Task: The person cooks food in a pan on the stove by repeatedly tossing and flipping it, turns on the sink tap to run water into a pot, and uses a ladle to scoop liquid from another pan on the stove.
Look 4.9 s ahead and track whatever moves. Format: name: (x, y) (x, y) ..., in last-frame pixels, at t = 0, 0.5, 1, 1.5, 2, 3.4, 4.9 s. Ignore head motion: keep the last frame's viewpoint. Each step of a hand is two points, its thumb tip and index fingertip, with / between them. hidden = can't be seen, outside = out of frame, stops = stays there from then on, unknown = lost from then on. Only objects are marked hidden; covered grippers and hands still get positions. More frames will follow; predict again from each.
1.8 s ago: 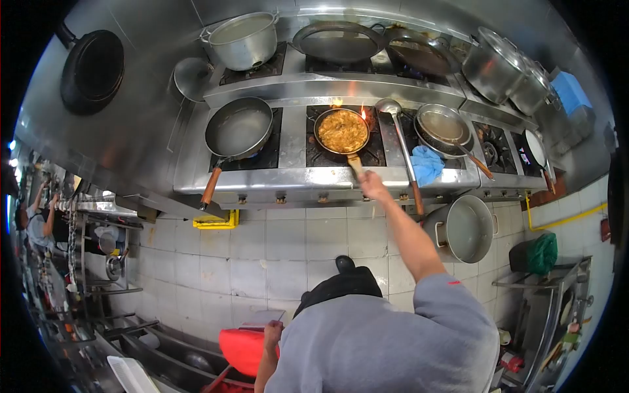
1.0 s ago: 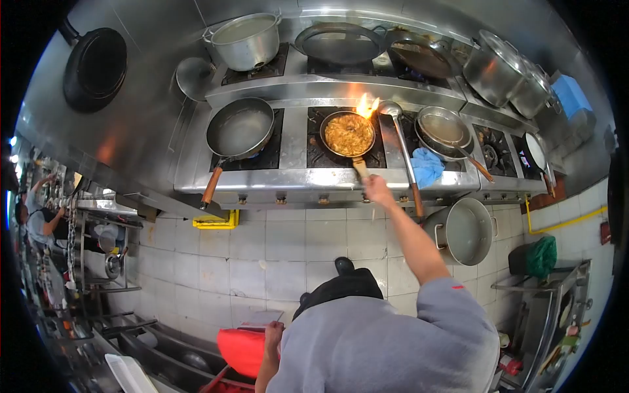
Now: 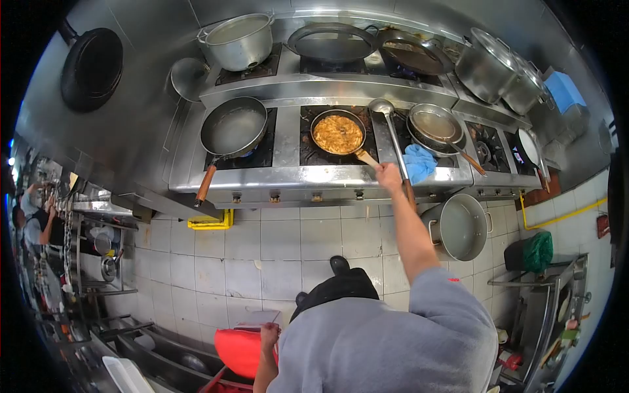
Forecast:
left hand: (276, 323)/(278, 324) (280, 331)/(280, 330) (275, 328)/(276, 329) (276, 347)/(277, 350) (264, 336)/(265, 339) (284, 340)/(286, 339) (277, 329)/(277, 328)
right hand: (375, 165)/(378, 169) (357, 170)/(361, 173) (363, 193)/(359, 203) (364, 282)/(365, 284) (347, 292)/(348, 291) (364, 172)/(365, 178) (371, 170)/(374, 173)

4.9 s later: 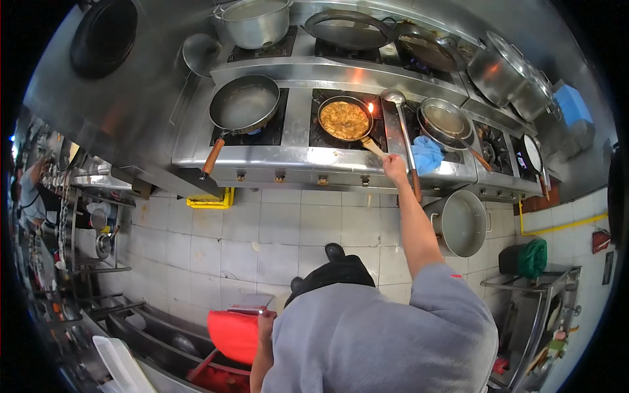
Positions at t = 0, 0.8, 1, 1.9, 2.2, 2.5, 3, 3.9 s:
small frying pan with light wooden handle: (345, 120) (351, 115) (350, 115) (349, 122) (350, 116) (346, 124) (347, 120) (361, 65)
left hand: (274, 311)/(274, 311) (274, 316)/(276, 315) (273, 317)/(275, 317) (270, 314)/(271, 313) (280, 323)/(281, 322) (275, 316)/(277, 316) stops
right hand: (381, 157)/(383, 160) (360, 159)/(361, 166) (364, 201)/(358, 211) (371, 160)/(373, 167) (362, 159)/(365, 168) (385, 152)/(389, 159) (379, 155)/(383, 160) (381, 108)/(383, 121)

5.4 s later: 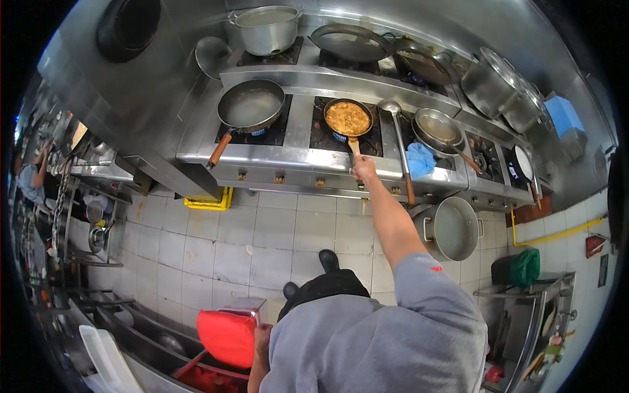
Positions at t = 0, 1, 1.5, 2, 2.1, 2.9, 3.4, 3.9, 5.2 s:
left hand: (270, 325)/(271, 324) (264, 312)/(263, 314) (311, 323)/(307, 323) (332, 324)/(327, 323) (337, 327)/(333, 328) (290, 347)/(290, 347) (254, 326)/(255, 327) (269, 309)/(270, 309) (291, 338)/(293, 339)
right hand: (356, 150)/(354, 159) (360, 299)/(360, 300) (407, 320)/(406, 322) (399, 330)/(400, 332) (398, 311)/(399, 315) (358, 159)/(356, 165) (374, 161)/(383, 168) (370, 157)/(373, 165) (344, 189)/(340, 196)

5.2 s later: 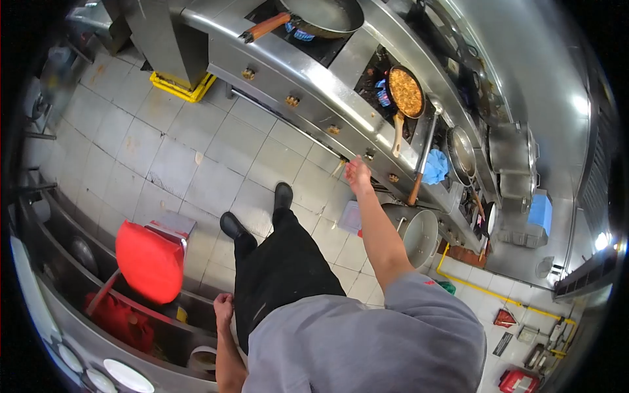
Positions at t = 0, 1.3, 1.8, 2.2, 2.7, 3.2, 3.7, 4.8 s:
small frying pan with light wooden handle: (405, 93) (405, 93) (405, 93) (405, 93) (392, 95) (406, 94) (397, 92) (401, 89)
left hand: (230, 293)/(231, 294) (230, 305)/(231, 306) (231, 303)/(231, 304) (218, 287)/(219, 288) (214, 241)/(215, 242) (218, 240)/(215, 240) (214, 228)/(212, 228) (218, 249)/(217, 249)
right hand: (362, 153)/(351, 157) (332, 125)/(330, 130) (332, 138)/(330, 143) (409, 146)/(393, 144) (411, 147)/(406, 156) (404, 145)/(400, 148) (405, 148)/(402, 150) (405, 137)/(402, 142)

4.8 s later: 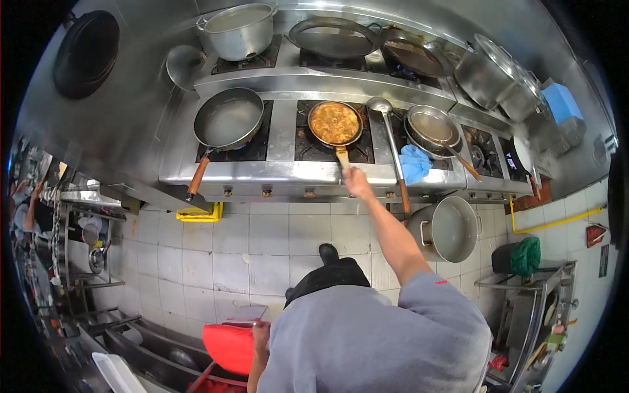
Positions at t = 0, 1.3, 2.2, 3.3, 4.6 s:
small frying pan with light wooden handle: (335, 124) (336, 124) (334, 126) (329, 131) (337, 56)
right hand: (350, 169)/(354, 172) (363, 267)/(367, 271) (356, 169)/(358, 178) (364, 169)/(368, 173) (370, 98)/(367, 114)

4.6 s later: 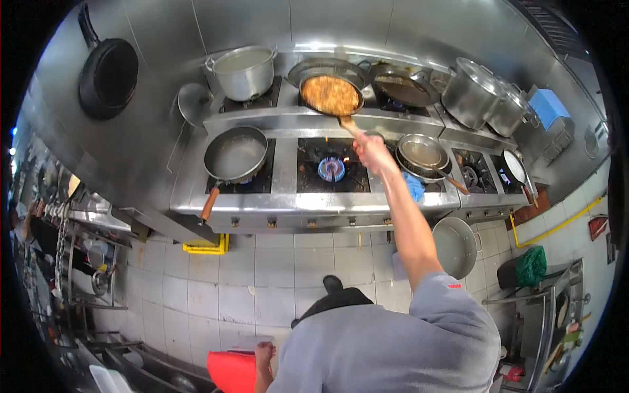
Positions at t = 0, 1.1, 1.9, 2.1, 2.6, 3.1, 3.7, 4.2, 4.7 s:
small frying pan with light wooden handle: (330, 95) (331, 159) stops
left hand: (271, 343)/(271, 343) (278, 362)/(280, 362) (298, 343)/(298, 344) (340, 352)/(337, 350) (381, 335)/(377, 335) (427, 311)/(423, 310) (487, 301)/(487, 302) (481, 286)/(479, 284) (506, 287)/(504, 287)
right hand: (358, 131)/(357, 145) (356, 240)/(355, 252) (381, 348)/(381, 343) (400, 355)/(400, 352) (435, 365)/(433, 365) (453, 369)/(449, 371) (467, 356)/(464, 356) (517, 340)/(513, 343) (566, 324)/(563, 325)

